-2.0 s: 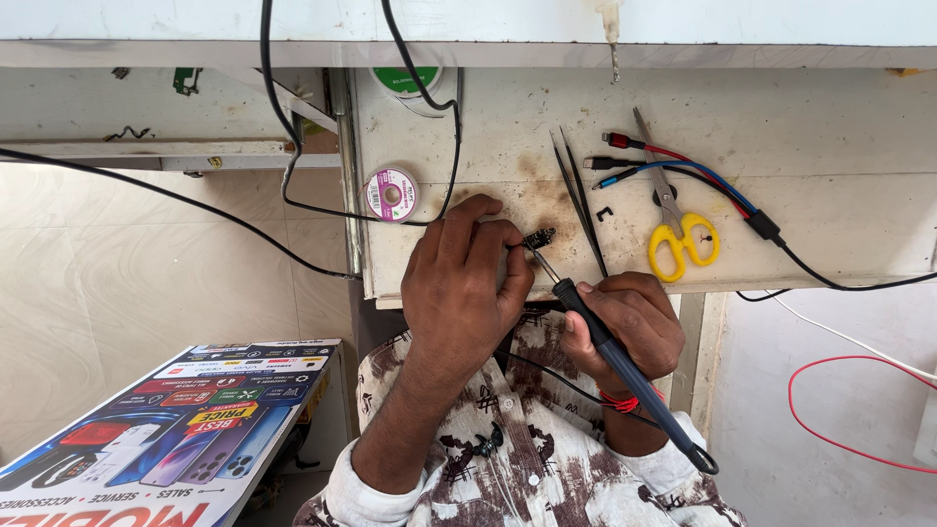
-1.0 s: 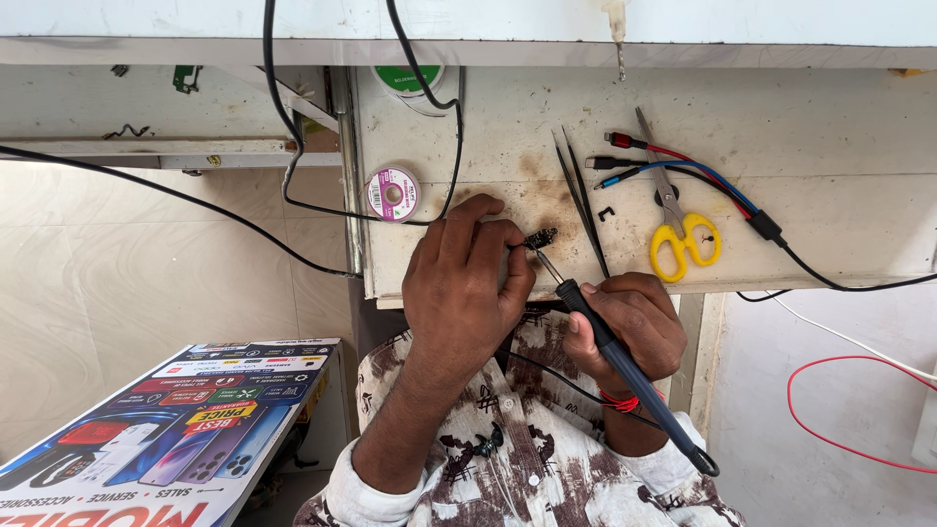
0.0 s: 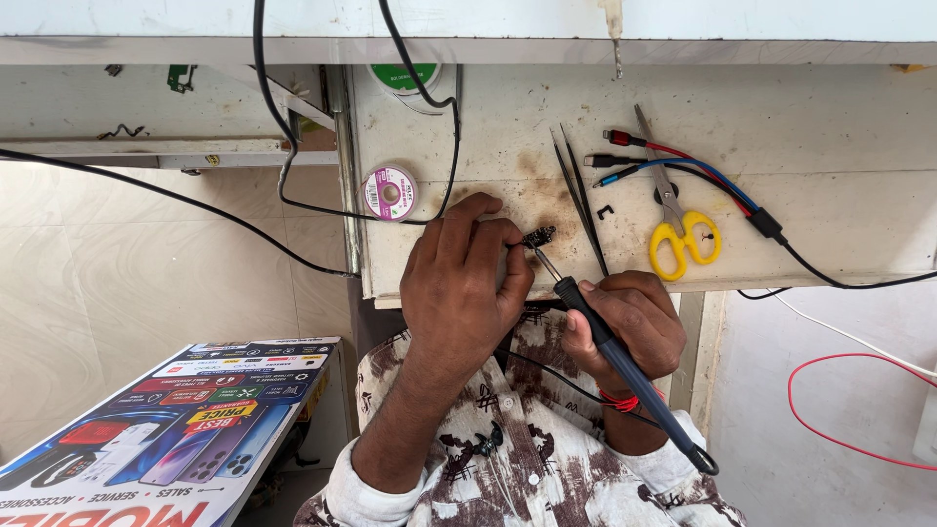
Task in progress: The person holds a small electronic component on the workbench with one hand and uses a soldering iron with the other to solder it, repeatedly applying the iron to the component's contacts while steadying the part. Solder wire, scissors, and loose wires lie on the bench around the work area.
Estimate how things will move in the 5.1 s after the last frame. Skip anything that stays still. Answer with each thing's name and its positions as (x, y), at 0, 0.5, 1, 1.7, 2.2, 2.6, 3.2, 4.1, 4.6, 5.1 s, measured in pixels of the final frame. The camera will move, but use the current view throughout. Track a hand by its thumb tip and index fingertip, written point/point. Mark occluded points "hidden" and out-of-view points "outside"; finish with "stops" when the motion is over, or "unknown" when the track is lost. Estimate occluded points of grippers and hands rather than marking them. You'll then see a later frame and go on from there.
right hand: (566, 304)/(588, 290) (570, 303)/(588, 290) (569, 304)/(590, 291) (571, 304)/(591, 291) (571, 301)/(593, 290) (573, 300)/(593, 287) (564, 302)/(589, 287) (565, 303)/(590, 289) (594, 327)/(619, 294) (588, 313)/(605, 301)

